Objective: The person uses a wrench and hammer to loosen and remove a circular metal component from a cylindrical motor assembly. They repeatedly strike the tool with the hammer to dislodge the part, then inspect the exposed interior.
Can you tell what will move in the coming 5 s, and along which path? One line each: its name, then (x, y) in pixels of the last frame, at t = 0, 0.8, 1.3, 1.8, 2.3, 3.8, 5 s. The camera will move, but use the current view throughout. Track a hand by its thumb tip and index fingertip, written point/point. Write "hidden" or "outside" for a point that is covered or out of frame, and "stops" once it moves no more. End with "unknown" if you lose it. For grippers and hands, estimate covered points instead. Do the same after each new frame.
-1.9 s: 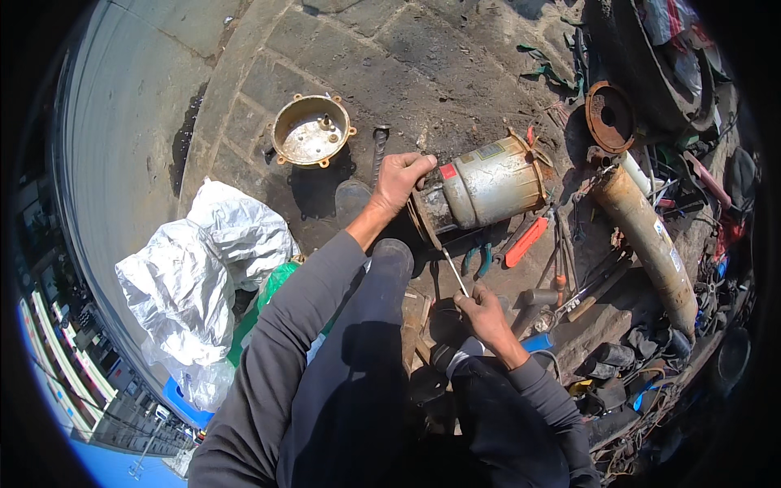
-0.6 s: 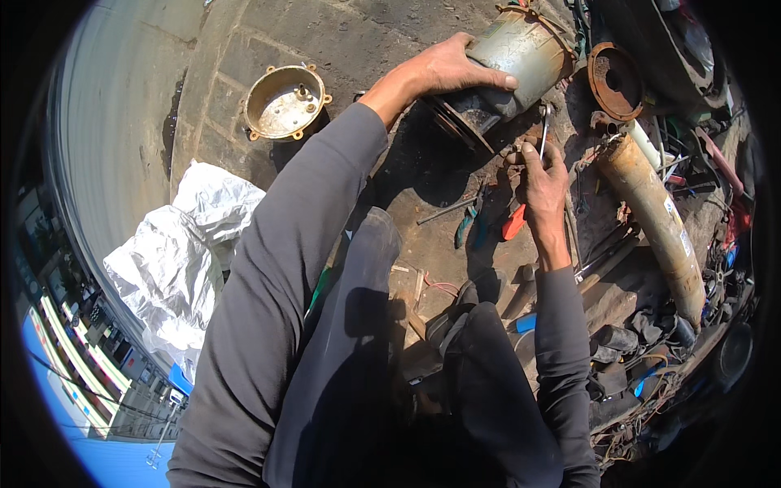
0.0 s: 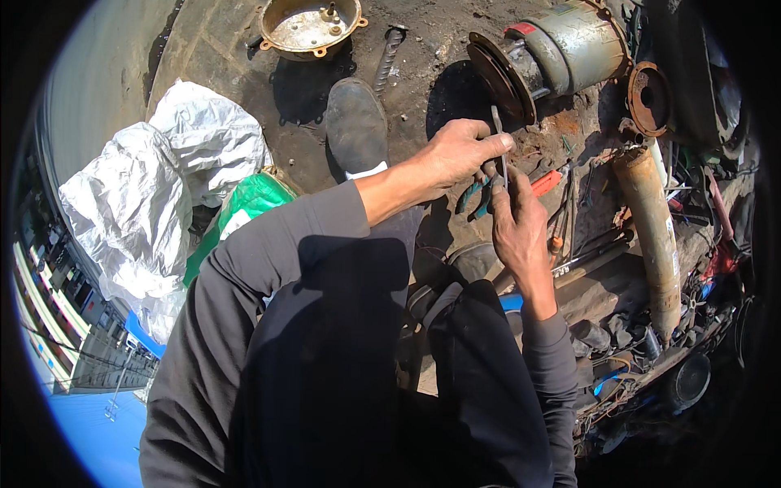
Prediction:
silver open-end wrench: (502, 149) (496, 132) (494, 127) (494, 129) (494, 146) (514, 153) (518, 152)
steel hammer with wooden handle: (537, 263) (537, 263) (537, 263) (537, 263) (537, 263) (702, 428) (515, 252)
left hand: (512, 140)/(505, 153) (489, 97)/(504, 125) (490, 95)/(492, 121) (492, 101)/(494, 125) (493, 104)/(494, 118) (510, 108)/(508, 132) (511, 107)/(519, 127)
right hand: (497, 184)/(500, 168) (490, 164)/(497, 145) (499, 158)/(502, 144) (497, 158)/(498, 148) (544, 206)/(548, 199) (656, 431)/(662, 427) (486, 263)/(489, 268)

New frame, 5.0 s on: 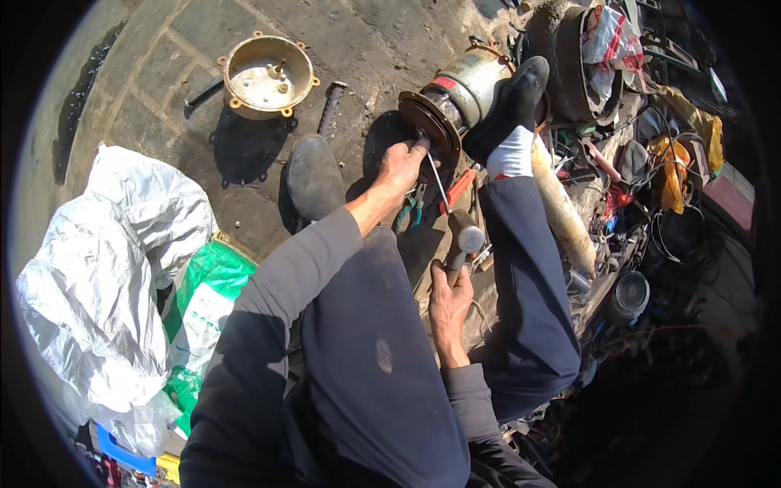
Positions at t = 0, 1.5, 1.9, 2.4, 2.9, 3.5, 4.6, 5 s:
silver open-end wrench: (436, 174) (447, 188) (426, 195) (428, 197) (435, 186) (437, 170) (443, 174) (439, 176)
steel hammer with wooden handle: (459, 249) (445, 264) (458, 261) (489, 200) (463, 146) (370, 85) (470, 181) (482, 269)
left hand: (426, 140)/(432, 154) (453, 194)/(452, 204) (432, 195)/(424, 202) (435, 196)/(429, 202) (436, 189)/(436, 186) (444, 157)/(450, 171) stops
right hand: (437, 266)/(439, 269) (433, 271)/(427, 272) (423, 272)/(423, 271) (474, 205)/(473, 217) (469, 156)/(475, 157) (415, 101)/(446, 104) (487, 221)/(492, 241) (445, 299)/(442, 311)

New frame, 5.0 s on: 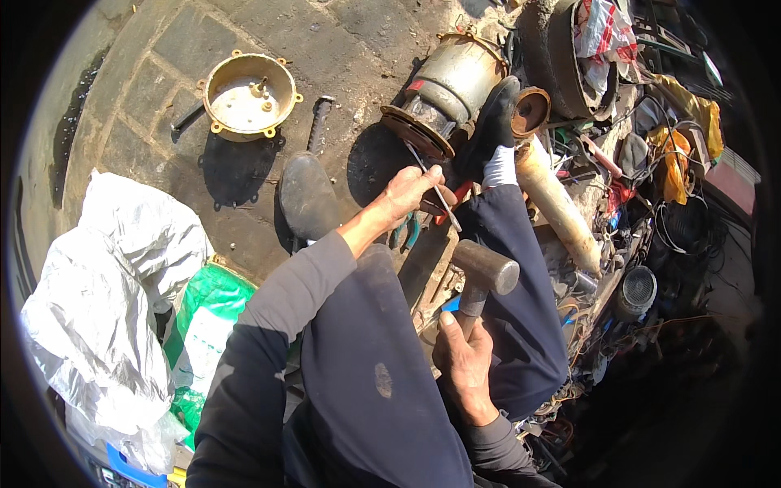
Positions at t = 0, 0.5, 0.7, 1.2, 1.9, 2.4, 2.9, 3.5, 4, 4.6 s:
silver open-end wrench: (434, 187) (431, 190) (423, 196) (424, 196) (376, 174) (371, 184) (391, 180) (401, 177) (397, 184) (393, 176)
steel hammer with wooden handle: (477, 290) (468, 275) (556, 266) (543, 59) (512, 135) (502, 149) (555, 153) (654, 247) (515, 114) (456, 163)
left hand: (439, 167)/(442, 185) (437, 173)/(441, 193) (434, 178)/(435, 193) (432, 181)/(438, 202) (395, 159)/(389, 176) (396, 163)/(384, 177) (405, 161)/(399, 187) (413, 159)/(410, 188) (410, 158)/(407, 188) (406, 158)/(401, 191)
right hand: (445, 315)/(443, 327) (441, 297)/(437, 305) (518, 291)/(514, 296) (524, 80)/(522, 85) (497, 161)/(503, 161) (497, 179)/(504, 173) (541, 180)/(540, 181) (637, 279)/(626, 291) (512, 165)/(510, 191) (438, 194)/(437, 209)

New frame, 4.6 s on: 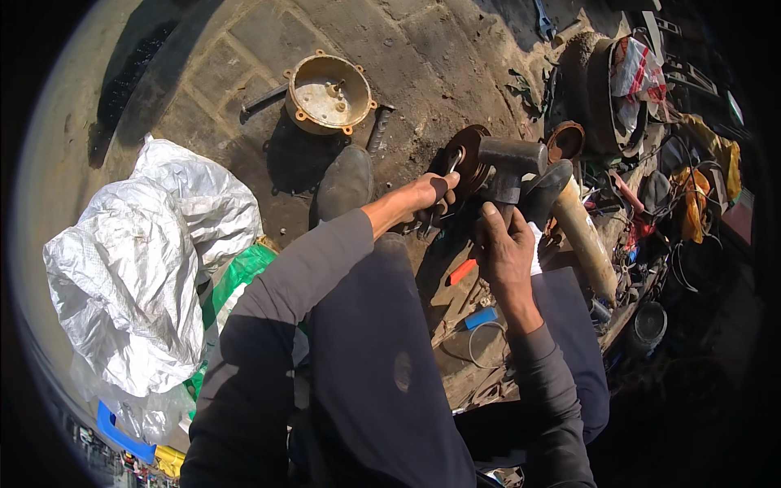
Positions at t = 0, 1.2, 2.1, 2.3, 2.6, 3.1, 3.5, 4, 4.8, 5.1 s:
silver open-end wrench: (443, 188) (441, 187) (441, 188) (441, 189) (435, 180) (432, 177) (418, 169) (440, 193) (458, 176) (456, 179)
steel hammer with wooden handle: (506, 181) (447, 256) (431, 265) (506, 263) (430, 256) (437, 256) (429, 256) (424, 257) (420, 255) (416, 258)
left hand: (457, 173)/(447, 203) (458, 177)/(442, 201) (458, 176)/(437, 202) (458, 175)/(436, 200) (454, 176)/(434, 201) (445, 170)/(429, 199) (428, 158)/(416, 187) (449, 178)/(451, 202) (470, 156)/(471, 170) (471, 168)/(474, 176)
right hand: (489, 205)/(485, 219) (440, 274)/(440, 281) (418, 278)/(421, 274) (459, 274)/(461, 276) (420, 276)/(423, 285) (419, 272)/(419, 280) (412, 276)/(414, 286) (412, 278)/(414, 288) (408, 277)/(413, 289) (405, 277)/(410, 286)

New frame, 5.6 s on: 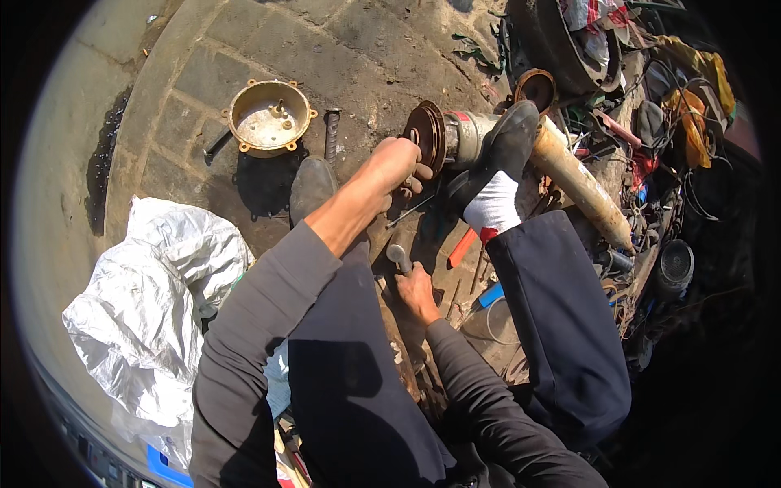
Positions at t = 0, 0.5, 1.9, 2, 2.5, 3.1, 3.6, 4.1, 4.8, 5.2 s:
cylindrical metal motor assembly with rusty disc: (465, 140) (460, 146) (438, 137) (439, 137) (436, 137) (431, 137) (434, 137) (437, 140) (435, 141) (444, 141)
silver open-end wrench: (410, 159) (423, 143) (421, 158) (419, 162) (418, 161) (419, 166) (414, 163) (408, 164) stops
left hand: (411, 156)/(419, 156) (421, 134)/(433, 133) (389, 155)/(401, 164) (390, 154)/(403, 163) (399, 159)/(409, 166) (402, 163)/(407, 170) (399, 159)/(408, 167) (399, 159)/(407, 167) (405, 152)/(400, 160) (404, 154)/(399, 161)
right hand: (397, 275)/(410, 268) (461, 106)/(454, 107) (516, 113)/(495, 108) (514, 110)/(494, 106) (512, 109)/(493, 109) (514, 111)/(491, 110) (508, 108)/(487, 108) (512, 113)/(495, 115) (507, 131)/(501, 134) (518, 132)/(507, 141)

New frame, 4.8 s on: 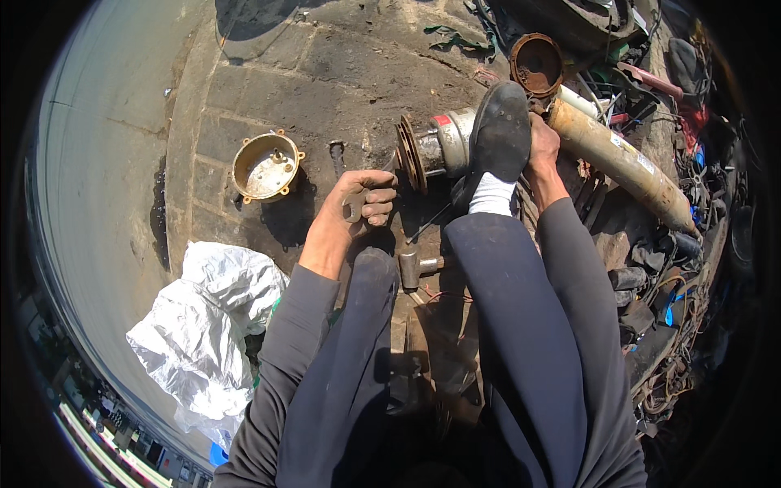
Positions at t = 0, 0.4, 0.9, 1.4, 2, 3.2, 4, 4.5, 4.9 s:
cylindrical metal motor assembly with rusty disc: (453, 143) (462, 141) (476, 143) (463, 145) (445, 146) (451, 138) (452, 139) (458, 143) (464, 144)
silver open-end wrench: (369, 190) (372, 190) (369, 190) (376, 197) hidden (408, 194) stops
left hand: (387, 173)/(381, 183) (388, 175)/(383, 183) (380, 168)/(369, 180) (390, 192)/(389, 192) (379, 184)/(366, 178) (372, 120)/(374, 110) (375, 122)/(379, 112) (390, 131)/(392, 120) (401, 123)/(408, 124)
right hand: (521, 115)/(519, 120) (533, 113)/(529, 125) (532, 115)/(526, 123) (526, 114)/(520, 125) (524, 149)/(514, 146) (512, 170)/(515, 157) (510, 172)/(512, 160) (512, 174)/(516, 162) (507, 161)/(494, 164)

